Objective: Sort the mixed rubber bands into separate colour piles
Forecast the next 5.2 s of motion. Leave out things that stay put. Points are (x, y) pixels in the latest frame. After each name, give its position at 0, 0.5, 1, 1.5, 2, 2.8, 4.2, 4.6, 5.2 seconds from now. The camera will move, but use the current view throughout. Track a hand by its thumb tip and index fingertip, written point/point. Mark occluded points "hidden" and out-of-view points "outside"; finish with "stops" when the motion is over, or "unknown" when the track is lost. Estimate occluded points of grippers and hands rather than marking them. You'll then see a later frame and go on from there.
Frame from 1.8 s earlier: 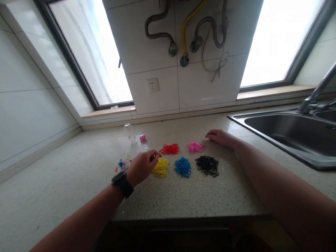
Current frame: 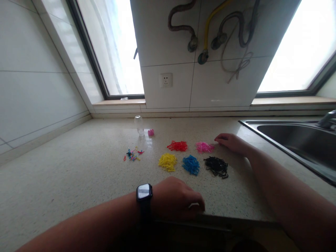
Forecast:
blue rubber band: hidden hidden hidden (141, 149) (153, 145) (189, 158) hidden hidden hidden
right hand: (215, 140)/(216, 142) (178, 138)/(176, 138) (143, 150)/(142, 149) (144, 147)/(142, 148) (156, 144)/(154, 144) (192, 159)/(189, 159) (209, 139)/(209, 140) stops

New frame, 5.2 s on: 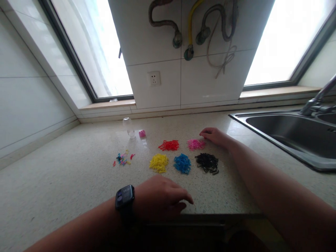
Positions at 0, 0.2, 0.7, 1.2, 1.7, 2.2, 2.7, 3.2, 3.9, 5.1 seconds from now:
red rubber band: (132, 156) (132, 156) (132, 156) (132, 156) (143, 152) (161, 141) hidden hidden hidden hidden
pink rubber band: hidden hidden hidden hidden hidden hidden (133, 156) (133, 156) (133, 156) (140, 152)
left hand: (183, 208)/(192, 206) (169, 174)/(174, 172) (133, 153)/(133, 154) (131, 155)/(129, 156) (142, 153)/(140, 154) (161, 144)/(158, 145) (169, 156)/(167, 157) (192, 215)/(196, 214) (194, 217)/(196, 213) (197, 218)/(193, 212)
right hand: (201, 134)/(200, 136) (201, 134)/(200, 136) (201, 134)/(200, 136) (201, 134)/(200, 136) (199, 135)/(198, 137) (200, 135)/(198, 136) (200, 134)/(199, 136) (199, 135)/(199, 137) (173, 130)/(173, 132) (144, 150)/(144, 150)

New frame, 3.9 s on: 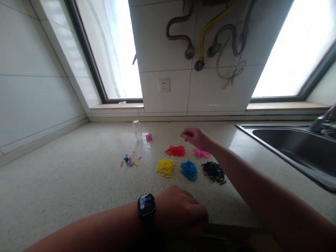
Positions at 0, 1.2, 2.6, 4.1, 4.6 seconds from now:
pink rubber band: (140, 158) (148, 155) hidden hidden hidden
red rubber band: (122, 164) (122, 164) (122, 164) (123, 163) (148, 148)
left hand: (202, 226)/(203, 222) (205, 227)/(201, 221) (201, 213)/(204, 218) (125, 163)/(121, 166) (150, 147)/(147, 149)
right hand: (182, 136)/(181, 138) (152, 153)/(152, 154) (212, 137)/(209, 138) stops

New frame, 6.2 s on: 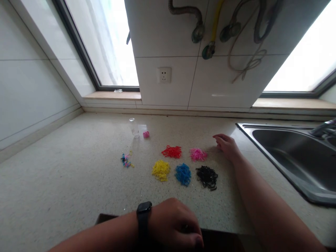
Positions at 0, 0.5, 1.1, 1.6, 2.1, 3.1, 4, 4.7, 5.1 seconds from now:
left hand: (199, 245)/(202, 247) (200, 249)/(201, 247) outside/(198, 248) (198, 249)/(197, 245) (199, 250)/(198, 246) (199, 251)/(199, 250) (167, 168)/(165, 171) (131, 151)/(131, 151) (135, 151)/(134, 152)
right hand: (215, 138)/(214, 138) (200, 141)/(198, 140) (136, 168)/(138, 164) (138, 166)/(139, 166) (168, 167)/(168, 168) (214, 139)/(212, 142) stops

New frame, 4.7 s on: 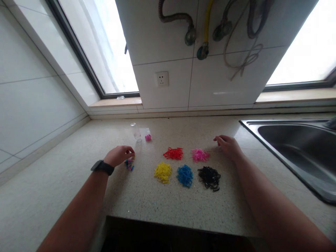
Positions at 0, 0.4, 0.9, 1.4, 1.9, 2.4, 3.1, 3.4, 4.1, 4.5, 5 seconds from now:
yellow rubber band: (133, 156) (137, 154) (157, 166) hidden hidden hidden hidden hidden hidden hidden hidden
blue rubber band: (132, 168) (132, 168) (132, 168) (132, 168) (132, 168) (132, 168) (132, 168) (133, 167) (156, 160) (185, 160) (182, 171)
left hand: (134, 154)/(134, 154) (138, 154)/(136, 155) (158, 165)/(156, 166) (166, 168)/(165, 170) (197, 251)/(200, 247) (195, 249)/(198, 242) (194, 250)/(197, 242) outside/(197, 244) outside/(195, 242) (196, 249)/(195, 244) (196, 248)/(197, 244)
right hand: (216, 137)/(214, 141) (216, 137)/(214, 141) (216, 137)/(214, 141) (216, 137)/(214, 141) (217, 137)/(215, 141) (213, 139)/(212, 141) (141, 165)/(139, 164) (136, 169)/(135, 166) (160, 161)/(160, 161) (188, 159)/(189, 160) (183, 173)/(183, 174)

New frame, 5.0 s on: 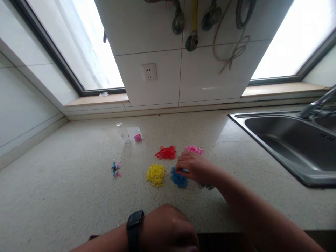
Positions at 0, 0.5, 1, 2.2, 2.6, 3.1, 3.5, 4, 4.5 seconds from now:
blue rubber band: hidden hidden hidden (113, 166) (114, 165) (116, 160) (164, 176) (177, 184) hidden
left hand: outside/(196, 251) outside outside (118, 157)/(119, 156) (115, 163)/(116, 163) (116, 161)/(115, 162) (160, 177)/(160, 177) (174, 187)/(175, 187) (193, 218)/(193, 217)
right hand: (178, 173)/(178, 174) (188, 155)/(186, 156) (208, 134)/(205, 136) (201, 136)/(203, 131) stops

